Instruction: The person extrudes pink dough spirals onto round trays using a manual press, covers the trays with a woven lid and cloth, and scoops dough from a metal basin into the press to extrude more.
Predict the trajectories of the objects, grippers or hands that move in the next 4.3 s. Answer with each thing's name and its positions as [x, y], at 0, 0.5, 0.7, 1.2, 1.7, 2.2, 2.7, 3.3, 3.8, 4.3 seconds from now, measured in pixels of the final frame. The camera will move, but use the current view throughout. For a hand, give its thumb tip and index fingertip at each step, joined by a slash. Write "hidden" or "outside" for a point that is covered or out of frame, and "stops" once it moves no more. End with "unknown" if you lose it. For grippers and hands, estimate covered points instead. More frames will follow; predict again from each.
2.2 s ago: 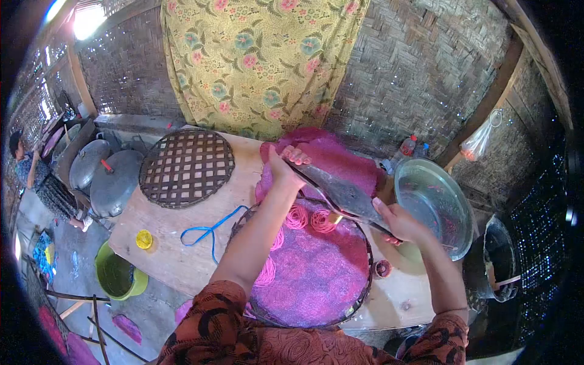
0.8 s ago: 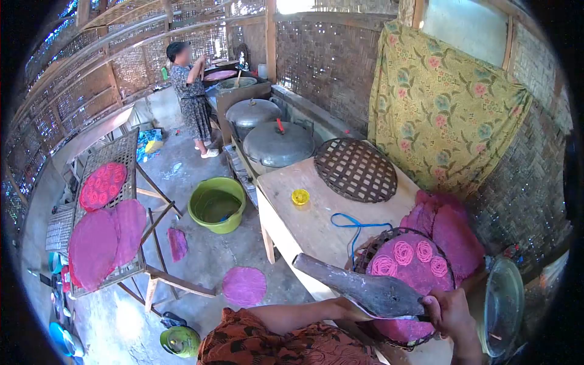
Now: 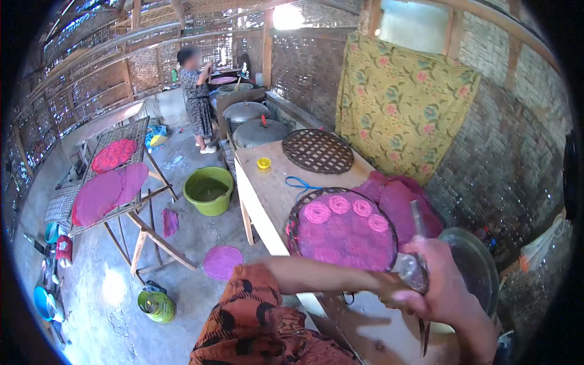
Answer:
wooden press half with brass barrel: [423, 274] [438, 294] [413, 245] [468, 195] [487, 237] [482, 244] [479, 248] [492, 236] [522, 246] [491, 217]
wooden press half with plunger: [409, 272] [493, 302] [527, 304] [482, 235] [472, 258] [481, 262] [481, 266] [478, 260] [504, 202] [448, 208]
dough-coated spatula: [449, 306] [449, 306] [449, 306] [450, 301] [462, 285] [461, 289] [441, 296] [493, 297] hidden [524, 268]
lump of pink dough: hidden hidden [437, 295] [437, 295] [437, 295] [445, 292] [427, 296] [483, 289] [550, 259] [514, 223]
left hand: [401, 307]/[397, 308] [423, 318]/[437, 310] [418, 268]/[424, 254] [481, 211]/[480, 208] [490, 247]/[491, 238] [480, 255]/[488, 250] [478, 260]/[486, 253] [495, 247]/[499, 240] [527, 249]/[531, 235] [496, 238]/[500, 217]
right hand: [403, 288]/[422, 238] [492, 285]/[514, 261] unknown

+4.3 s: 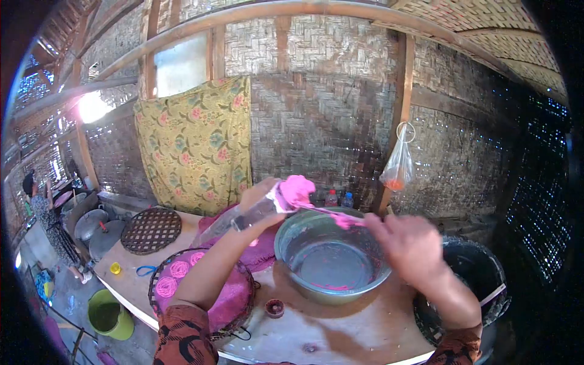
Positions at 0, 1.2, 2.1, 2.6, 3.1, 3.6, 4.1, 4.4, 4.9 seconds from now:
wooden press half with brass barrel: [276, 200] [271, 202] [248, 212] [63, 286] [137, 310] [182, 334] [174, 308] [149, 277] [161, 282]
wooden press half with plunger: [222, 225] [219, 238] [157, 276] [117, 300] [220, 332] [169, 295] [166, 272] [157, 245] [171, 262]
dough-coated spatula: [339, 217] [343, 221] [286, 240] [329, 278] [344, 281] [344, 281] hidden hidden hidden
lump of pink dough: [297, 190] [289, 194] [263, 207] [69, 283] [142, 308] hidden hidden hidden hidden
left hand: [299, 212]/[289, 192] [297, 212]/[288, 198] [259, 209]/[250, 195] [76, 284]/[73, 269] [154, 310]/[150, 303] [204, 344]/[200, 332] [184, 313]/[193, 308] [103, 238]/[124, 210] [155, 222]/[167, 223]
right hand: [387, 237]/[375, 219] [396, 244]/[383, 222] [311, 275]/[300, 255] [334, 278]/[341, 271] [225, 303]/[194, 326] [179, 328]/[166, 276] [164, 292]/[175, 275] [198, 295]/[186, 308] [182, 285]/[178, 305]

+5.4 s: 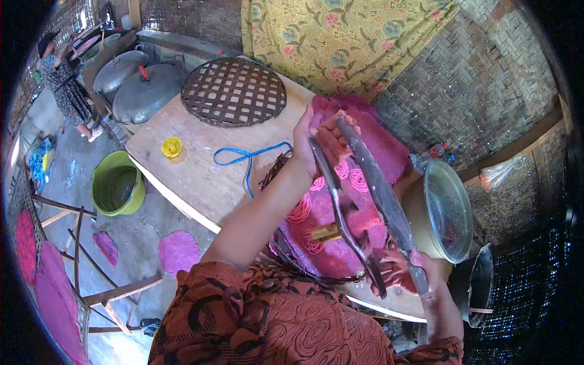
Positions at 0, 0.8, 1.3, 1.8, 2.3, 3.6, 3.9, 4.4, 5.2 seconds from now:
wooden press half with brass barrel: [345, 228] [348, 225] [283, 224] [182, 215] [190, 206] [353, 191] [357, 186] [363, 188] [382, 184]
wooden press half with plunger: [385, 201] [370, 206] [219, 210] [200, 191] [207, 184] [380, 173] [378, 173] [384, 174] [395, 172]
left hand: [311, 105]/[340, 113] [310, 119]/[331, 130] [38, 129]/[56, 159] [81, 164]/[149, 165] [100, 151]/[158, 156] [320, 96]/[344, 107] [316, 96]/[335, 107] [317, 86]/[337, 99] [340, 102]/[358, 114]
right hand: [416, 254]/[379, 257] [397, 256]/[377, 257] [338, 236]/[332, 226] [328, 232]/[318, 223] [334, 238]/[329, 230] [404, 213]/[376, 227] [398, 217]/[383, 229] [402, 223]/[391, 234] [421, 195]/[407, 219]

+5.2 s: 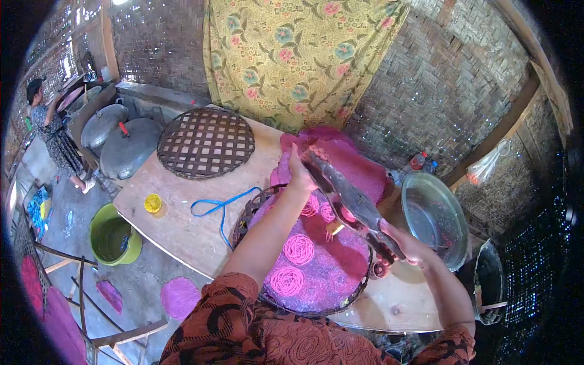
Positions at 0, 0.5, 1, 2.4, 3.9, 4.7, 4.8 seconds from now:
wooden press half with brass barrel: [343, 217] [346, 212] [340, 219] [370, 220] [380, 259] [380, 253] [379, 254]
wooden press half with plunger: [356, 203] [360, 199] [352, 208] [381, 212] [392, 247] [389, 242] [389, 240]
left hand: [294, 142]/[311, 151] [298, 131]/[312, 141] [296, 141]/[310, 153] [330, 151]/[341, 165] [345, 177]/[353, 191] [344, 180]/[347, 193] [343, 178]/[345, 192]
right hand: [384, 221]/[375, 246] [388, 221]/[383, 247] [375, 232]/[369, 250] [404, 226]/[403, 253] [415, 262]/[410, 288] [414, 247]/[382, 250] [411, 247]/[381, 250]

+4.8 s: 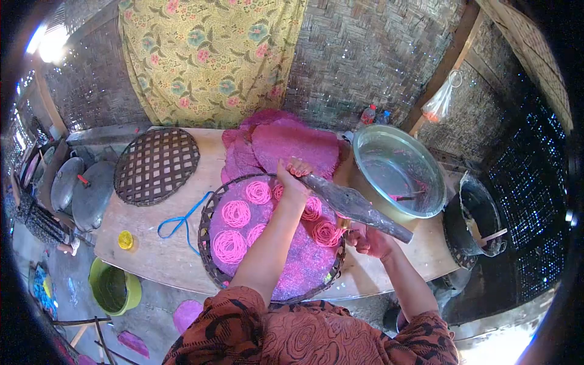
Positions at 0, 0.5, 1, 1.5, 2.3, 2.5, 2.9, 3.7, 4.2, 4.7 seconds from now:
wooden press half with brass barrel: [344, 220] hidden hidden hidden outside outside outside [311, 288] [273, 190] [346, 107]
wooden press half with plunger: [349, 203] [264, 205] [154, 349] outside outside outside outside [346, 340] [443, 180] [403, 108]
left hand: [282, 156]/[288, 169] [146, 129]/[161, 154] unknown
right hand: [374, 204]/[343, 216] [341, 229]/[332, 210] [373, 236]/[371, 238] [377, 231]/[377, 229] [384, 236]/[379, 229] [387, 236]/[378, 230] [365, 358]/[357, 356] [372, 310]/[349, 287] [431, 84]/[436, 50] [452, 120]/[441, 120]

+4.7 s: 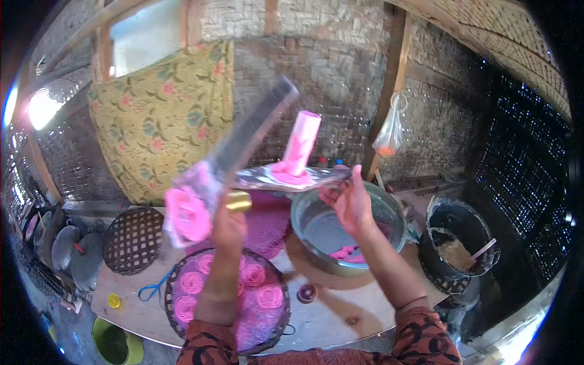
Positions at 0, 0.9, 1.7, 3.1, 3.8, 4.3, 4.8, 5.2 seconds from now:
wooden press half with brass barrel: [193, 208] [333, 188] [328, 187] [328, 188] [409, 159] [386, 174] [363, 184] [339, 169]
wooden press half with plunger: [292, 176] [347, 198] [345, 198] [343, 200] [338, 194] [332, 187] [305, 190] [324, 206]
dough-coated spatula: [351, 251] [368, 230] [331, 233] [373, 222] [433, 147] [440, 178] [439, 189] [421, 176]
scraped strip of pink dough: [347, 255] [354, 250] [325, 242] [366, 236] [426, 149] [421, 170] [407, 180] [360, 165]
left hand: [219, 194]/[215, 175] [347, 193]/[341, 184] [340, 191]/[337, 182] [341, 193]/[337, 184] [415, 162]/[412, 159] [392, 174]/[386, 164] [360, 176]/[360, 165] [341, 174]/[336, 163]
right hand: [356, 168]/[343, 172] [379, 229]/[374, 231] [348, 230]/[344, 230] [396, 216]/[390, 219] [423, 187]/[431, 167] [447, 188]/[439, 176] [444, 197]/[437, 188] [432, 205]/[429, 190]

